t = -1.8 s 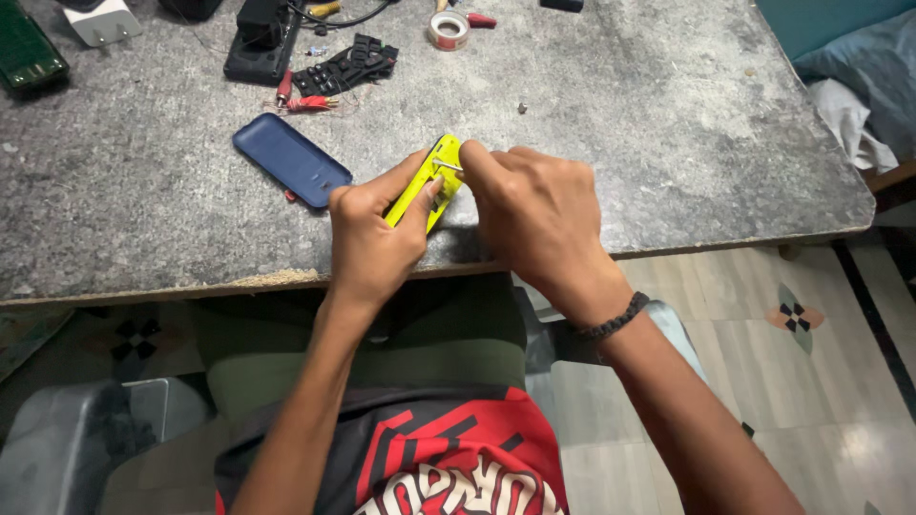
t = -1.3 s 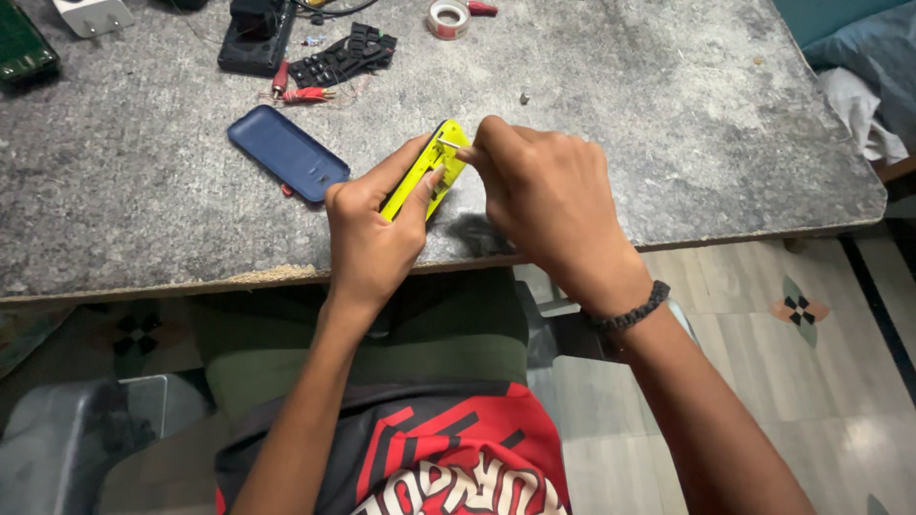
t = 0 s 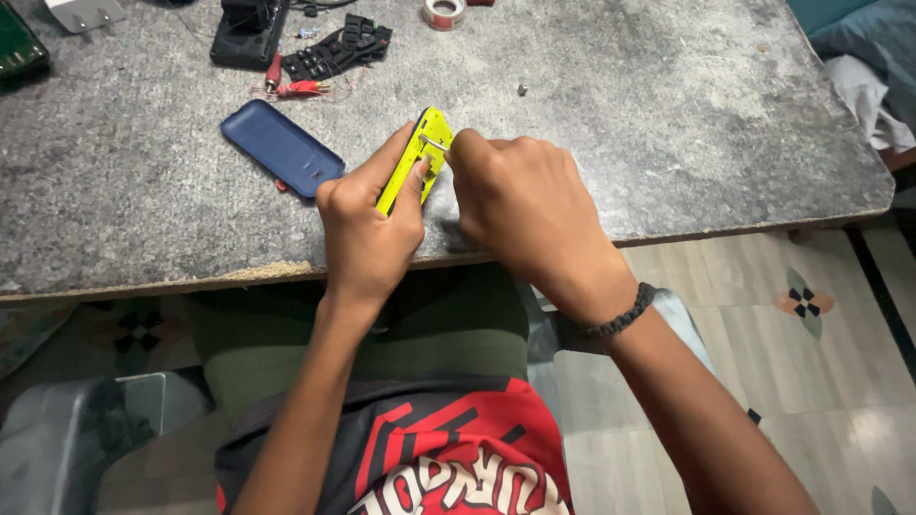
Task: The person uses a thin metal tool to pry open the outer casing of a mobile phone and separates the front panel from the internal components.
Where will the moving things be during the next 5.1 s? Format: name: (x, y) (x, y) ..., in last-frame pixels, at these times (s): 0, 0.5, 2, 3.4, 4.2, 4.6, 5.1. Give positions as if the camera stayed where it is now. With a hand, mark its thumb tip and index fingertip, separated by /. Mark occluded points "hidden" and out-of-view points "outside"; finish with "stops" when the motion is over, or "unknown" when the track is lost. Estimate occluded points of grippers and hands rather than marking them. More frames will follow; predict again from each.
yellow and blue keypad phone: (417, 162) (421, 170) (415, 167) (414, 181) (398, 164) (406, 177) (417, 177)
green-handled screwdriver: (445, 149) (451, 154) (644, 24) (488, 163) (546, 169) (598, 110) (584, 107)
left hand: (420, 163)/(411, 119) (426, 169)/(423, 125) (416, 162)/(410, 124) (419, 166)/(412, 136) (396, 158)/(384, 126) (399, 162)/(394, 121) (376, 178)/(408, 119)
right hand: (463, 169)/(476, 171) (481, 188)/(474, 170) (634, 29)/(601, 18) (459, 167)/(479, 152) (524, 128)/(520, 129) (577, 101)/(581, 95) (564, 111)/(566, 93)

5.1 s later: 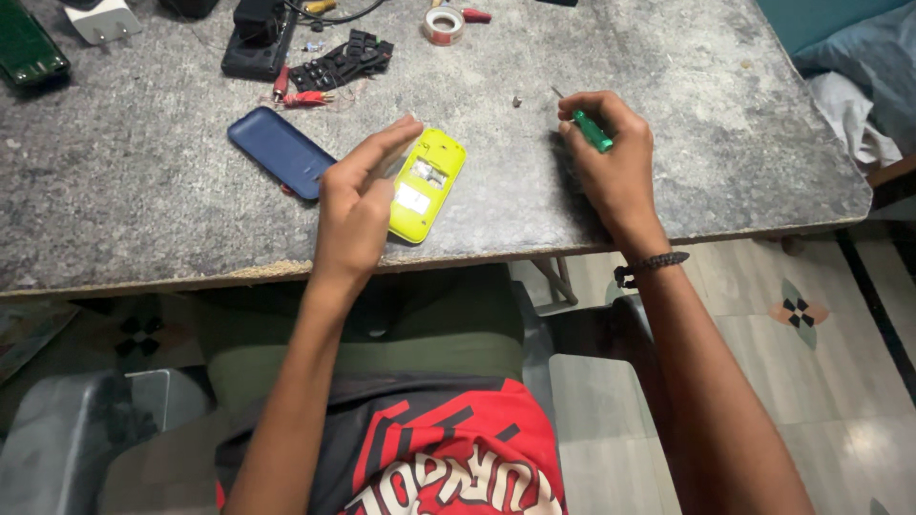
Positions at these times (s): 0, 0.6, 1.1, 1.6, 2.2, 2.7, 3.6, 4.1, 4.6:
yellow and blue keypad phone: (425, 185) (458, 188) (479, 174) (484, 176) (483, 180) (481, 175) (475, 171) (469, 172) (463, 168)
green-handled screwdriver: (582, 120) (578, 117) (540, 135) (544, 145) (527, 161) (497, 181) (496, 161) (494, 163) (514, 151)
left hand: (386, 185)/(417, 130) (451, 237)/(471, 150) (473, 220)/(449, 139) (465, 225)/(459, 156) (460, 225)/(469, 161) (463, 220)/(460, 165) (454, 218)/(460, 166) (455, 215)/(440, 176) (474, 218)/(442, 195)
right hand: (564, 124)/(565, 107) (559, 113)/(551, 126) (527, 134)/(519, 147) (529, 150)/(519, 170) (510, 166)/(502, 176) (476, 192)/(483, 189) (473, 179)/(480, 170) (468, 179)/(483, 174) (478, 167)/(489, 172)

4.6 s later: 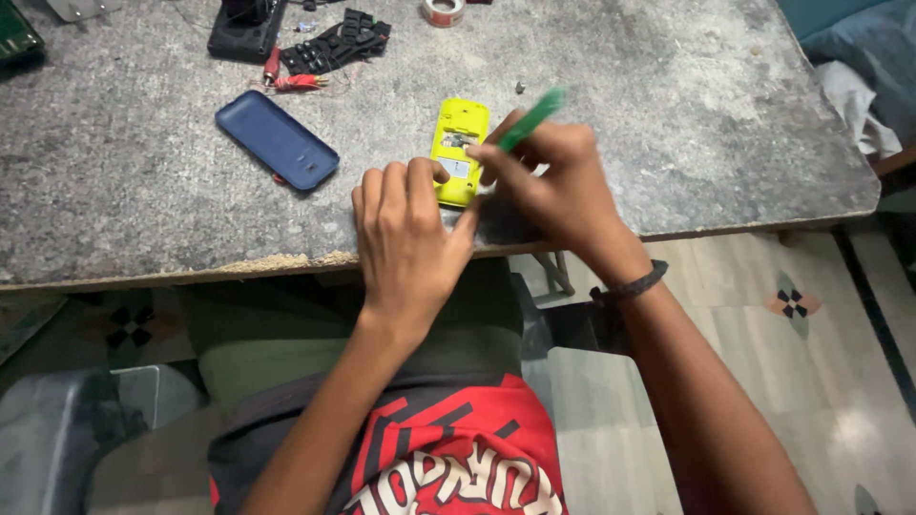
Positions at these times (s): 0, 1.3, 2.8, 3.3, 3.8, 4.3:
green-handled screwdriver: (515, 134) (591, 97) (584, 106) (583, 107) (590, 109) (537, 183)
left hand: (472, 205)/(438, 181) (410, 192)/(430, 160) (431, 187)/(424, 156) (429, 194)/(429, 167) (438, 195)/(430, 170) (445, 191)/(441, 163)
right hand: (477, 152)/(489, 156) (562, 89)/(554, 106) (557, 99)/(551, 110) (557, 100)/(551, 109) (558, 102)/(556, 103) (508, 192)/(498, 183)

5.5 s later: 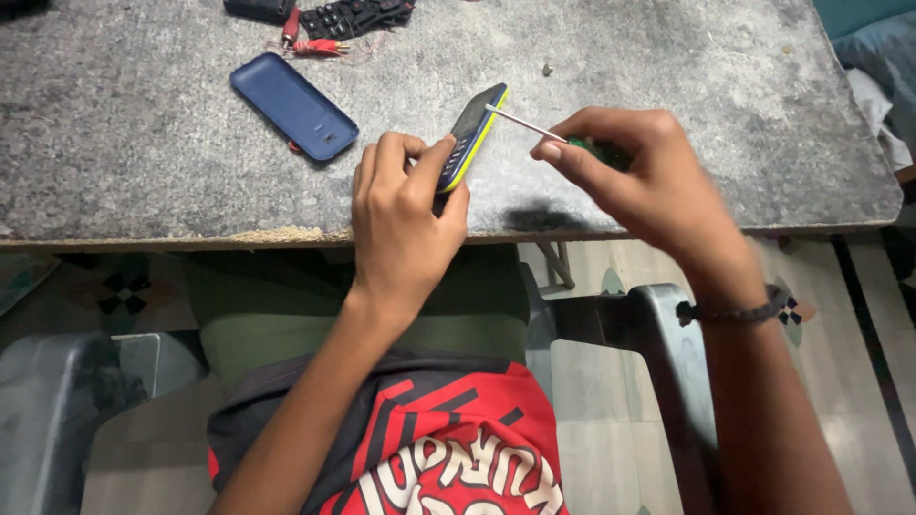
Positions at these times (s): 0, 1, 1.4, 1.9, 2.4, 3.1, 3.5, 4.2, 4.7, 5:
green-handled screwdriver: (570, 143) (546, 158) (524, 155) (507, 164) (500, 164) (525, 147) (499, 162) (489, 165) (482, 167) (490, 164)
left hand: (454, 182)/(448, 139) (452, 179)/(449, 134) (453, 177)/(451, 135) (440, 181)/(447, 144) (441, 184)/(444, 141) (438, 179)/(440, 141) (442, 179)/(443, 139) (446, 179)/(442, 140) (446, 173)/(440, 147) (433, 179)/(439, 143)
right hand: (543, 151)/(548, 148) (529, 164)/(531, 149) (530, 150)/(542, 156) (523, 167)/(528, 160) (533, 170)/(531, 174) (540, 151)/(558, 154) (527, 172)/(524, 167) (496, 192)/(501, 184) (513, 178)/(500, 158) (501, 172)/(507, 158)

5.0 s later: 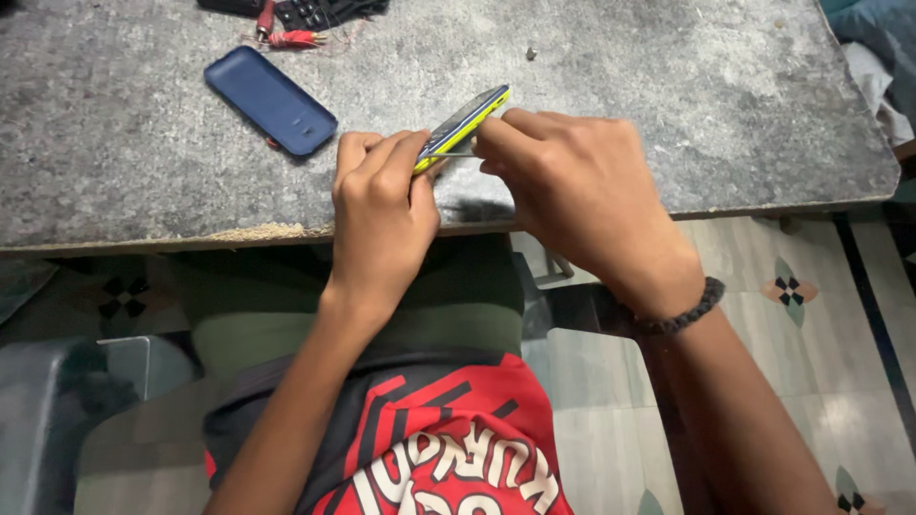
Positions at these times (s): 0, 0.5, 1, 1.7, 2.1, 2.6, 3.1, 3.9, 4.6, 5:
yellow and blue keypad phone: (459, 130) (459, 131) (460, 129) (453, 125) (447, 136) (457, 127) (460, 129) (478, 181) (494, 264) (492, 263)
green-handled screwdriver: (475, 156) (518, 131) (506, 133) (474, 114) (476, 125) (479, 138) (470, 147) (547, 144) (605, 221) (603, 227)
left hand: (421, 173)/(426, 136) (426, 168)/(424, 137) (429, 171)/(425, 133) (415, 166)/(428, 137) (420, 161)/(418, 132) (425, 159)/(424, 139) (422, 165)/(426, 138) (436, 223)/(443, 176) (466, 301)/(448, 258) (452, 290)/(447, 248)
right hand: (488, 164)/(492, 150) (530, 133)/(542, 134) (542, 135)/(532, 137) (534, 99)/(506, 95) (503, 129)/(485, 110) (490, 135)/(506, 141) (500, 149)/(501, 153) (555, 145)/(562, 154) (538, 253)/(587, 244) (536, 253)/(586, 250)

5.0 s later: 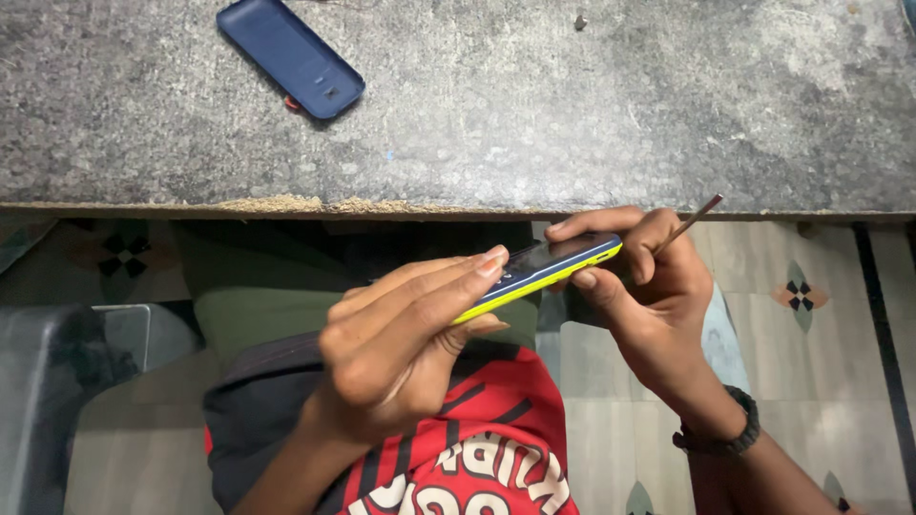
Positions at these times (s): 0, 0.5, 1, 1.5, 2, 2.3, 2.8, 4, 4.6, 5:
yellow and blue keypad phone: (532, 278) (536, 268) (470, 149) (473, 144) (482, 141) (473, 136) (464, 137) (464, 124) (440, 120) (444, 125)
green-handled screwdriver: (660, 246) (665, 242) (521, 206) (493, 203) (465, 187) (458, 177) (477, 188) (493, 162) (461, 144) hidden
left hand: (487, 307)/(490, 264) (471, 291)/(482, 259) (413, 182)/(434, 142) (419, 179)/(437, 140) (433, 185)/(447, 144) (435, 181)/(434, 137) (437, 178)/(432, 147) (440, 175)/(445, 151) (428, 169)/(411, 117) (427, 171)/(416, 126)
right hand: (579, 267)/(636, 269) (626, 263)/(640, 270) (538, 218)/(532, 197) (528, 229)/(500, 199) (509, 248)/(514, 237) (503, 242)/(502, 228) (522, 231)/(510, 224) (535, 192)/(533, 200) (494, 188)/(491, 131) (523, 173)/(523, 167)

